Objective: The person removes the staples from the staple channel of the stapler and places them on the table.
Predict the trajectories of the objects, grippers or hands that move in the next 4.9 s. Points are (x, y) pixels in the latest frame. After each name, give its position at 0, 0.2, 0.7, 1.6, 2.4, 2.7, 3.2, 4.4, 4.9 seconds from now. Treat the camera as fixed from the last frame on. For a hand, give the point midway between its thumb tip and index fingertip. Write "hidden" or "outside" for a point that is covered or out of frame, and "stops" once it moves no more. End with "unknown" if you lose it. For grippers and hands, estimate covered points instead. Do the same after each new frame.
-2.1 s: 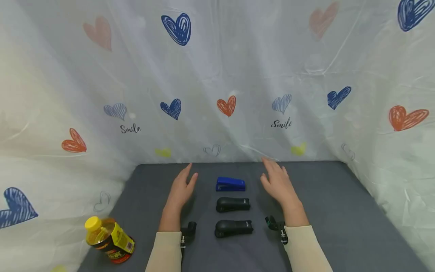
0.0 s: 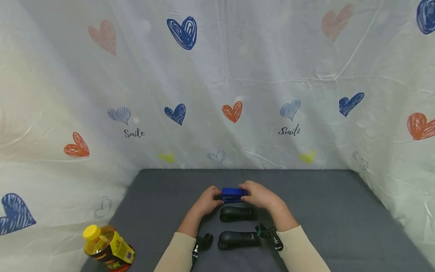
blue stapler: (234, 195) (234, 196) (234, 196) (237, 195) (241, 197) (242, 197) (246, 198) stops
right hand: (239, 193) (239, 195) (239, 195) (244, 193) (250, 194) (251, 192) (256, 195) (271, 194) (270, 187)

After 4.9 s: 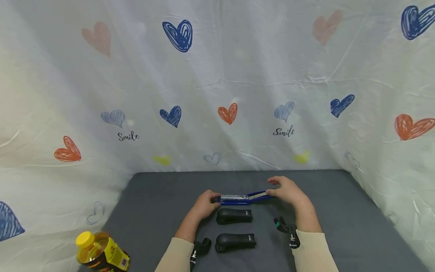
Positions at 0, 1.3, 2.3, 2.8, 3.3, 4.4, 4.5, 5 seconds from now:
blue stapler: (245, 199) (235, 200) (235, 200) (235, 200) (235, 200) (242, 199) (243, 199) (246, 199)
silver strip of staples: hidden hidden (233, 196) (233, 195) (231, 195) (241, 184) (243, 182) (256, 177)
right hand: (266, 188) (237, 197) (237, 196) (235, 194) (233, 195) (244, 184) (246, 182) (259, 177)

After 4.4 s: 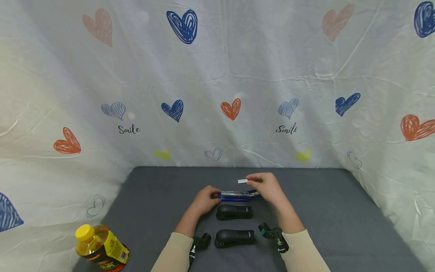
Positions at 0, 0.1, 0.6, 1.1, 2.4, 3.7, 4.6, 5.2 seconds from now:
silver strip of staples: (242, 181) (244, 179) (257, 175) (273, 172) (291, 177) (289, 194) stops
right hand: (245, 181) (247, 179) (261, 175) (277, 172) (294, 178) (294, 194) (291, 178) (278, 169)

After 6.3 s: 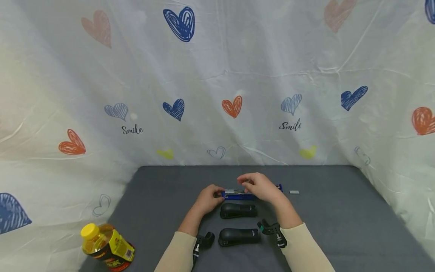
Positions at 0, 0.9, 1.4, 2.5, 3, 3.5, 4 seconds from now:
blue stapler: (243, 196) (267, 190) (268, 190) (268, 191) (267, 193) (268, 191) (245, 196)
silver strip of staples: (230, 191) (228, 192) (228, 191) (228, 191) (229, 192) (232, 189) (236, 182)
right hand: (238, 183) (232, 194) (231, 190) (230, 189) (230, 191) (233, 188) (238, 182)

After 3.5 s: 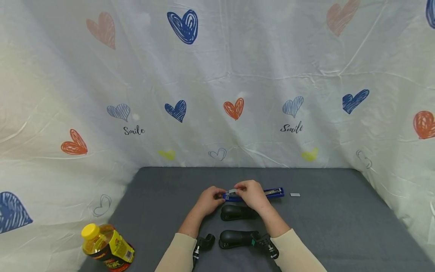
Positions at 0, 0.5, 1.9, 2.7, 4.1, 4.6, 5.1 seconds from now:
blue stapler: (269, 193) (246, 198) (253, 196) stops
silver strip of staples: (232, 190) (237, 184) (274, 171) (297, 171) (311, 193) stops
right hand: (234, 190) (239, 184) (277, 171) (299, 171) (316, 192) (316, 192) (298, 174)

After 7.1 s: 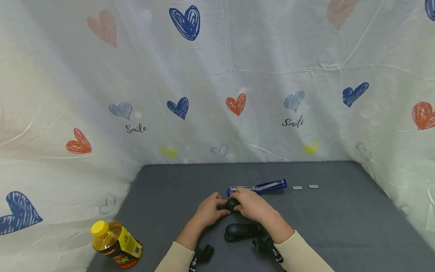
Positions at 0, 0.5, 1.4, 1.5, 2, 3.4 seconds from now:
black stapler: (232, 205) (232, 204) (233, 205) (233, 204) (239, 203) (253, 207)
right hand: (230, 205) (230, 205) (228, 206) (228, 206) (233, 197) (277, 200)

